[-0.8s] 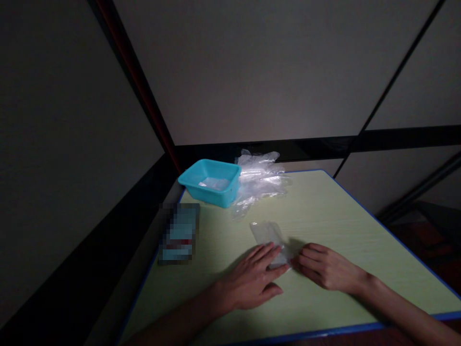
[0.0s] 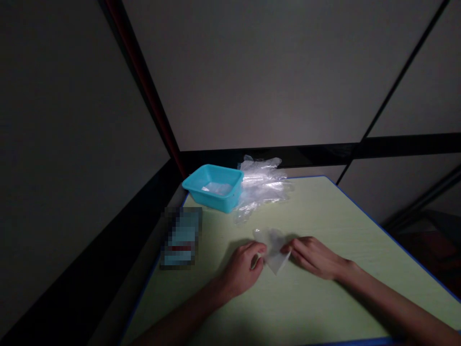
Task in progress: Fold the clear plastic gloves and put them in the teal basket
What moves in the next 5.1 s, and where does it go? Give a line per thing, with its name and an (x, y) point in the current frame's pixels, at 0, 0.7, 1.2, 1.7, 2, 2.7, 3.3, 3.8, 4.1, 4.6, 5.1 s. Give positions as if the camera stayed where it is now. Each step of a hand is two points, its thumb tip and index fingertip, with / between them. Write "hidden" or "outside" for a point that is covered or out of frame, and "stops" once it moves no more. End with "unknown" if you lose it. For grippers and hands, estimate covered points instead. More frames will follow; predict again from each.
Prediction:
clear plastic glove: (274, 251) (269, 240) (266, 242) (264, 245) (263, 245) (263, 246) (265, 248) (264, 244) (267, 243) (266, 242) (269, 245)
left hand: (258, 261)/(269, 253) (259, 250)/(248, 222) (259, 250)/(248, 222) (253, 249)/(250, 226) (248, 246)/(255, 229) (253, 250)/(261, 238) (264, 280)/(270, 246) (263, 285)/(270, 253) (259, 266)/(264, 237) (260, 265)/(266, 241) (264, 246)/(260, 258)
right hand: (292, 252)/(284, 254) (275, 231)/(273, 225) (272, 251)/(263, 229) (267, 273)/(257, 236) stops

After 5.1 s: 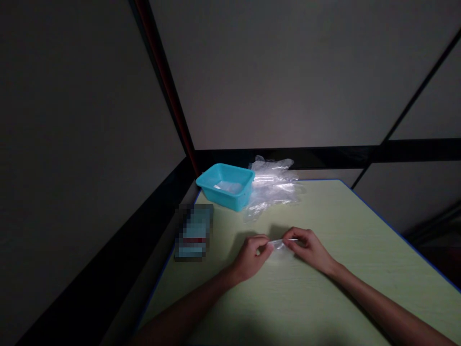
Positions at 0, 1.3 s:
clear plastic glove: (279, 245) (276, 233)
left hand: (274, 245)/(270, 257) (269, 234)/(264, 239)
right hand: (284, 240)/(285, 246) (282, 237)/(283, 236)

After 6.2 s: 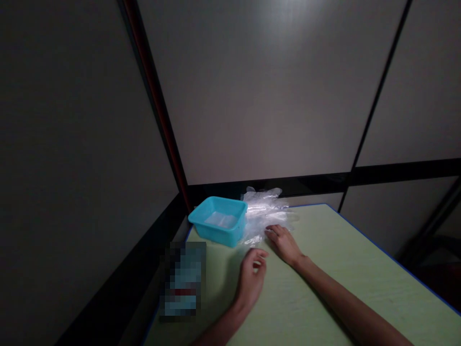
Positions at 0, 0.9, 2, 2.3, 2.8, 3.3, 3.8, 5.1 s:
clear plastic glove: (268, 229) (281, 251) (293, 290) (293, 289) (288, 299) (290, 297) (287, 300) (292, 306)
left hand: (260, 257)/(261, 250) (263, 270)/(267, 252) unknown
right hand: (271, 238)/(264, 235) (274, 273)/(275, 279) (309, 260)/(297, 238) (305, 246)/(305, 232) (294, 255)/(289, 249) (323, 327)/(285, 259) (314, 260)/(312, 255) (289, 264)/(279, 247)

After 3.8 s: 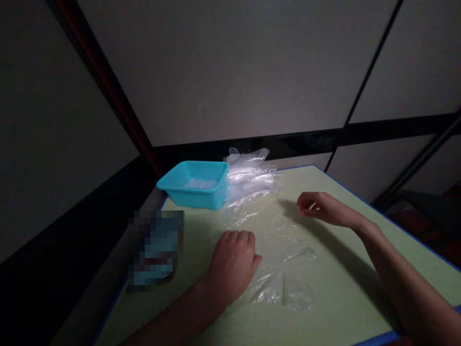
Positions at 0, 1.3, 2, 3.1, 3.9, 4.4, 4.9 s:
clear plastic glove: (270, 256) (275, 260) (268, 262) (266, 262) (275, 269) stops
left hand: (261, 257)/(255, 243) (272, 255)/(266, 228) (247, 256)/(244, 228) (222, 229)/(222, 234) (257, 228)/(257, 214) (277, 237)/(264, 216) (250, 245)/(243, 223)
right hand: (299, 217)/(297, 212) (273, 223)/(264, 208) (272, 227)/(264, 208) (272, 228)/(266, 208) (273, 223)/(266, 208) (275, 224)/(266, 209) (279, 220)/(271, 205)

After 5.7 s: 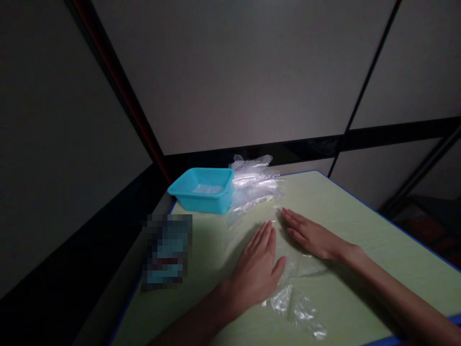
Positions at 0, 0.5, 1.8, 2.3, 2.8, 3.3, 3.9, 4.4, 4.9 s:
clear plastic glove: (282, 263) (282, 263) (282, 263) (282, 263) (263, 271) (258, 263) (261, 257) (266, 255) (267, 255)
left hand: (277, 254)/(270, 227) (283, 269)/(274, 238) (289, 300)/(281, 257) (221, 272)/(218, 244) (234, 318)/(240, 282) (228, 306)/(237, 277) (248, 313)/(254, 277) (301, 326)/(276, 271) (253, 327)/(242, 280)
right hand: (287, 230)/(280, 212) (294, 252)/(288, 227) (306, 323)/(299, 259) (308, 321)/(299, 261) outside/(299, 337) (292, 256)/(283, 235) (292, 279)/(274, 250) (286, 297)/(271, 261) (289, 291)/(276, 254)

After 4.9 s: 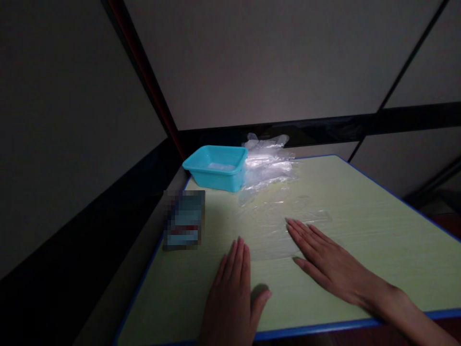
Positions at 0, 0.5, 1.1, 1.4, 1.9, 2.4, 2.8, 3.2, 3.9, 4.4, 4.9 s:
clear plastic glove: (277, 230) (284, 228) (280, 229) (281, 228) (281, 230) (281, 232) (281, 234) (283, 235) (284, 232) (286, 240) (299, 253)
left hand: (261, 288)/(252, 249) (271, 253)/(274, 225) (262, 221)/(268, 223) (263, 220)/(268, 221) (263, 220)/(268, 221) (262, 217)/(269, 215) (278, 224)/(281, 206) (266, 222)/(272, 206) (262, 229)/(271, 231) (274, 243)/(283, 241) (307, 301)/(312, 284)
right hand: (297, 262)/(287, 229) (303, 194)/(299, 194) (287, 189)/(288, 191) (292, 189)/(295, 191) (290, 193)/(288, 195) (289, 191)/(287, 197) (288, 203)/(290, 212) (289, 202)/(293, 210) (300, 200)/(291, 200) (297, 200)/(284, 193) (282, 217)/(263, 205)

